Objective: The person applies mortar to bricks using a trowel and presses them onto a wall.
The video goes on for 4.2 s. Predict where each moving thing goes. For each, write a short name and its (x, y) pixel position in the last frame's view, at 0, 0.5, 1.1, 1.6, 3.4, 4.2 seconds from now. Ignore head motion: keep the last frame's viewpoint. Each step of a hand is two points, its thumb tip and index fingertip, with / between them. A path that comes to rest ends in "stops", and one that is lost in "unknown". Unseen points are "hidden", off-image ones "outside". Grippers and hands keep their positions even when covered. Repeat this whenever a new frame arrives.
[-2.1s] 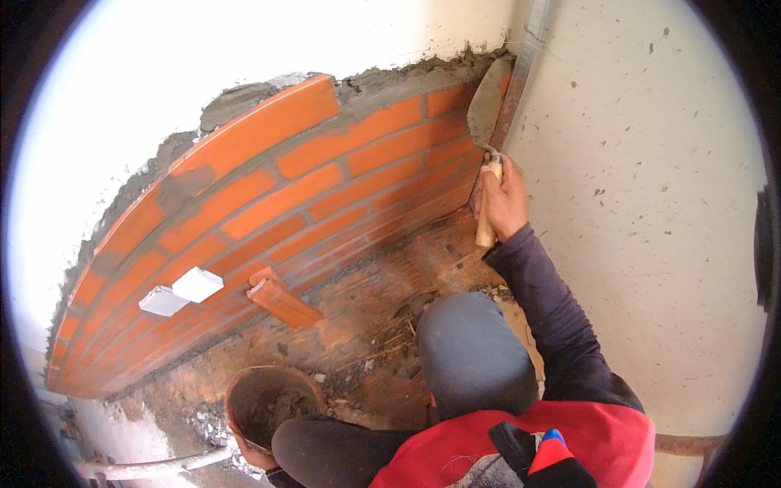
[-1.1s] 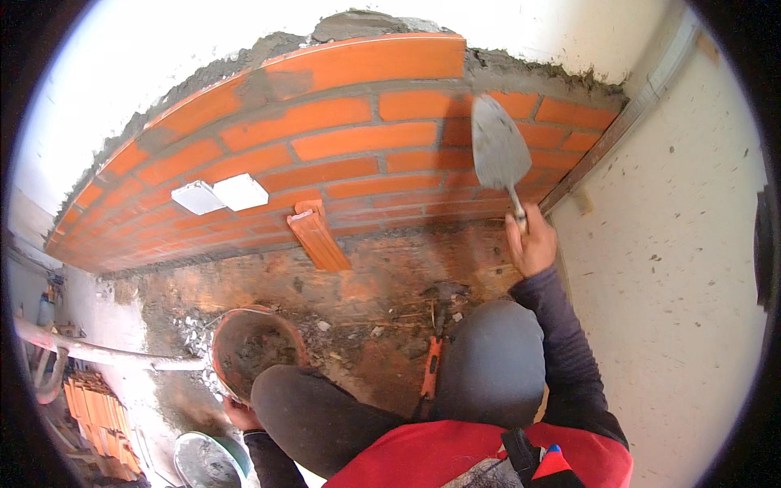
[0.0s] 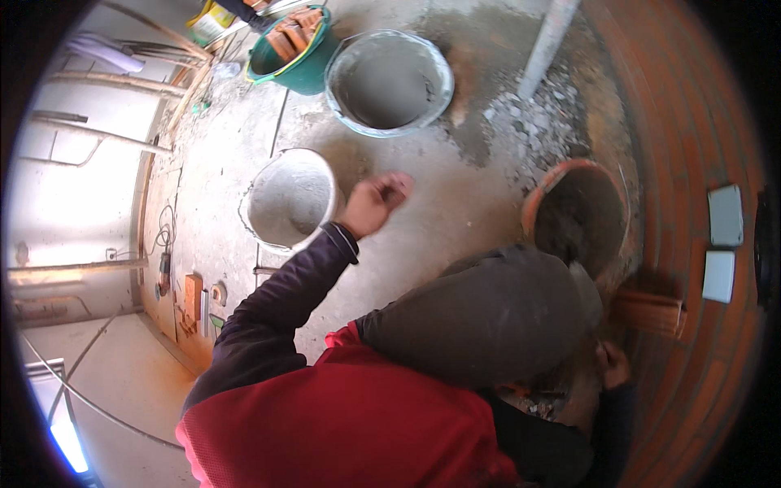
steel trowel with wooden handle: (588, 305) (602, 353) (565, 398) (589, 389) hidden (413, 101)
long ribbed orange brick tile: (642, 312) (642, 312) (662, 301) (674, 292) (499, 50) (387, 21)
left hand: (405, 193)/(408, 185) (503, 102)/(510, 89) (659, 326)/(669, 290) (721, 271)/(715, 246) (432, 2)/(487, 1) outside
right hand: (599, 350)/(599, 349) (604, 393)/(608, 393) (552, 430)/(553, 431) (568, 420)/(569, 415) (608, 156)/(609, 138) (433, 105)/(443, 107)

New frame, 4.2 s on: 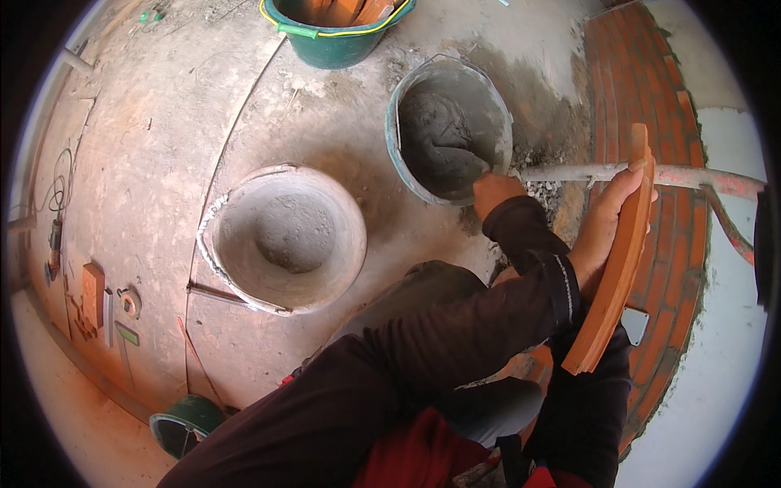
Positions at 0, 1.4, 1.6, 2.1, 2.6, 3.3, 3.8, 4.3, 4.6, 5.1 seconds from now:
steel trowel with wooden handle: (461, 168) (451, 178) (463, 182) (658, 253) (636, 261) (645, 272) (679, 291) (644, 270) (624, 282) (628, 284)
long ribbed orange brick tile: (620, 254) (617, 256) (628, 257) (586, 164) (613, 207) (615, 224) (596, 224) (584, 238) (572, 227) (586, 218)
left hand: (628, 161)/(645, 179) (634, 168)/(653, 181) (635, 166)/(654, 179) (550, 84)/(595, 101) (610, 149)/(616, 133) (607, 155)/(628, 159) (600, 142)/(629, 167) (607, 168)/(629, 184) (591, 154)/(613, 177) (599, 147)/(613, 167)
right hand: (486, 191)/(488, 193) (485, 202)/(491, 198) (499, 214)/(503, 219) (624, 316)/(622, 293) (576, 325)/(597, 294) (577, 338)/(600, 309) (624, 357)/(626, 343) (605, 328)/(614, 325) (594, 345)/(604, 340) (636, 350)/(625, 361)

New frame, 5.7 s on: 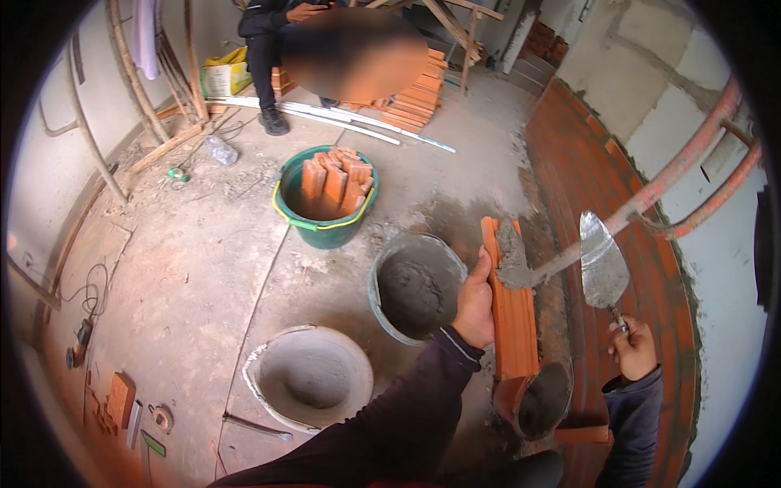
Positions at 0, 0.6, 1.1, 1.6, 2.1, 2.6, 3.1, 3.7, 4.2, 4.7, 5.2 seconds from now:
steel trowel with wooden handle: (605, 278) (447, 268) (433, 298) (422, 312) (425, 317) (560, 289) (554, 332) (554, 334) (602, 339) (575, 347) (598, 361)
long ribbed orange brick tile: (514, 305) (541, 303) (531, 298) (532, 299) (530, 298) (461, 268) (485, 287) (487, 287) (490, 286) stops
left hand: (483, 251)/(515, 253) (505, 257)/(534, 253) (495, 251)/(526, 249) (497, 252)/(527, 251) (486, 250)/(518, 248) (405, 245)/(438, 223) (431, 254)/(460, 234) (439, 254)/(468, 235) (440, 249)/(469, 228) (460, 241)/(495, 229) (456, 241)/(493, 236)
right hand: (610, 330)/(609, 342) (473, 291)/(475, 288) (453, 311)/(455, 313) (442, 322)/(445, 323) (456, 329)/(460, 327) (564, 345)/(557, 335) (542, 400)/(552, 381) (542, 404)/(552, 378) (566, 420)/(574, 400) (566, 416)/(570, 403) (580, 429)/(582, 424)

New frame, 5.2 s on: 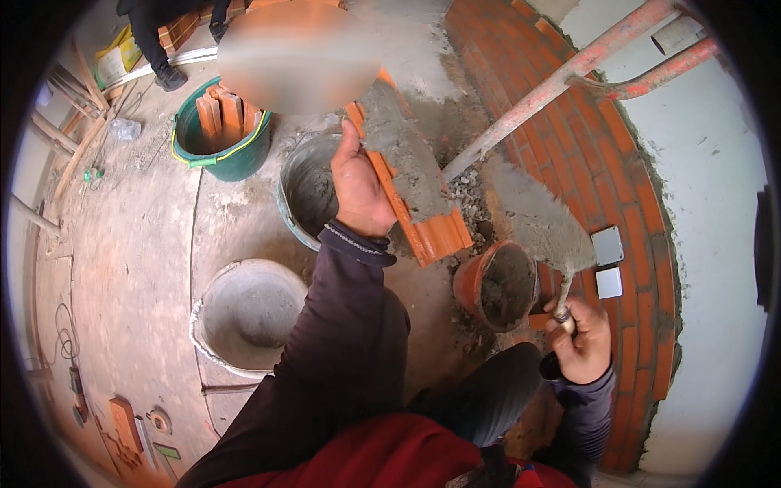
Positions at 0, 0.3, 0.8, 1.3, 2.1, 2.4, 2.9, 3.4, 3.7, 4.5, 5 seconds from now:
steel trowel with wooden handle: (555, 238) (493, 257) (402, 212) (352, 190) (345, 218) (343, 222) (484, 176) (491, 219) (490, 218) (479, 262) (526, 271)
long ribbed orange brick tile: (405, 168) (400, 160) (432, 154) (439, 161) (448, 161) (441, 160) (346, 150) (358, 153) (362, 156) (380, 166) (396, 177)
left hand: (345, 121)/(390, 106) (344, 120)/(384, 103) (360, 126)/(404, 106) (363, 134)/(404, 118) (378, 132)/(417, 121) (374, 137)/(404, 125) (283, 140)/(316, 112) (296, 145)/(324, 121) (301, 147)/(329, 125) (338, 136)/(372, 117) (370, 137)/(403, 125)
right hand: (550, 323)/(551, 315) (543, 314)/(548, 312) (523, 216)/(523, 206) (378, 197)/(380, 192) (364, 225)/(370, 219) (375, 230)/(382, 231) (509, 237)/(493, 223) (489, 301)/(496, 270) (483, 298)/(491, 266) (485, 323)/(492, 299) (514, 327)/(521, 316)

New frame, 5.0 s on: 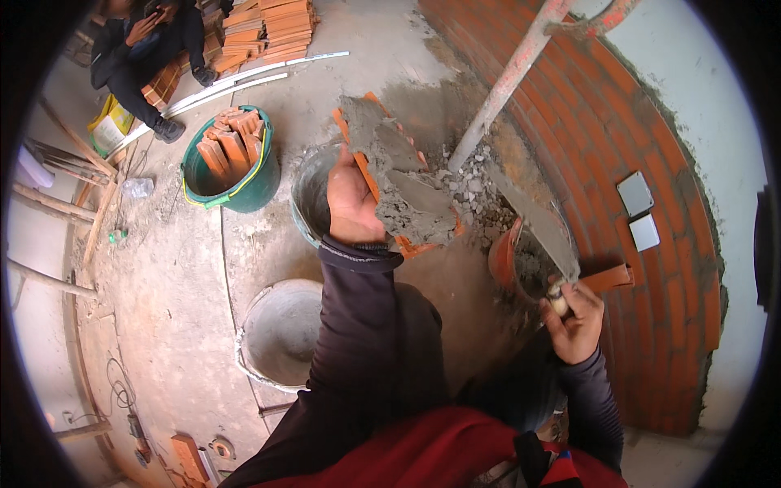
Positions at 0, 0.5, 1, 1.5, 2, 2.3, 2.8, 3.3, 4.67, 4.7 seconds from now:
steel trowel with wooden handle: (549, 239) (489, 150) (538, 191) (533, 200) (529, 202) (513, 152) (544, 178) (571, 182) (505, 150) (509, 150)
long ribbed orange brick tile: (395, 173) (428, 194) (432, 183) (392, 163) (422, 170) (433, 173) (421, 172) (429, 172) (430, 189) (429, 189)
left hand: (359, 141)/(387, 121) (394, 137)/(436, 133) (383, 140)/(421, 131) (330, 143)/(364, 126) (367, 136)/(402, 130) (380, 133)/(418, 127) (364, 139)/(398, 133) (370, 138)/(403, 125) (395, 138)/(429, 133) (396, 137)/(431, 132)
right hand: (548, 301)/(553, 287) (503, 214)/(510, 202) (547, 235)/(552, 227) (602, 249)/(607, 240) (592, 203)/(615, 196) (578, 155)/(606, 157) (620, 181)/(646, 177) (651, 192)/(670, 196) (552, 162)/(569, 182) (552, 164)/(566, 183)

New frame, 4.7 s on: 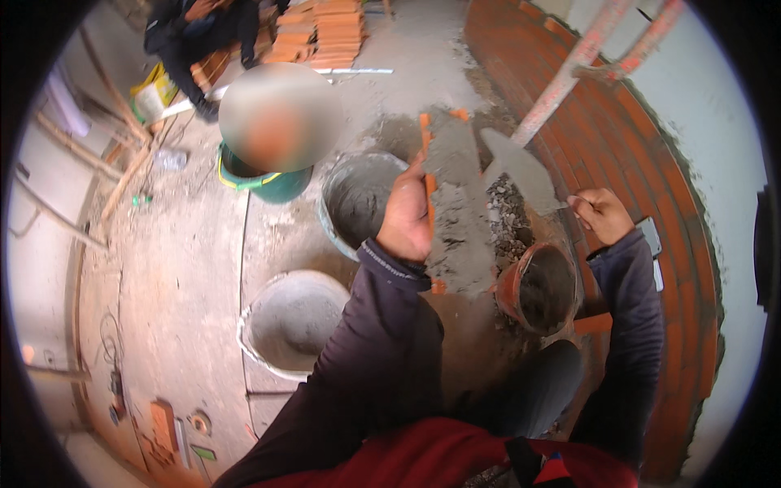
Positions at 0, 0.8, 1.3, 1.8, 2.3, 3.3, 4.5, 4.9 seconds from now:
steel trowel with wooden handle: (532, 181) (393, 197) (383, 226) (423, 207) (486, 180) (534, 183) (602, 284) (596, 301)
long ribbed orange brick tile: (455, 200) (499, 180) (495, 177) (447, 187) (449, 199) (470, 202) (482, 203) (529, 229)
left hand: (433, 150)/(465, 150) (434, 149)/(468, 153) (434, 149)/(464, 147) (393, 148)/(429, 135) (403, 152)/(443, 145) (428, 152)/(467, 147) (457, 153)/(484, 147) (519, 195)/(538, 189)
right hand: (570, 198)/(581, 218) (414, 211)/(417, 208) (408, 232)/(413, 230) (476, 221)/(463, 214) (478, 237)/(478, 215) (597, 222)/(601, 243) (627, 303)/(628, 297) (566, 301)/(567, 299)

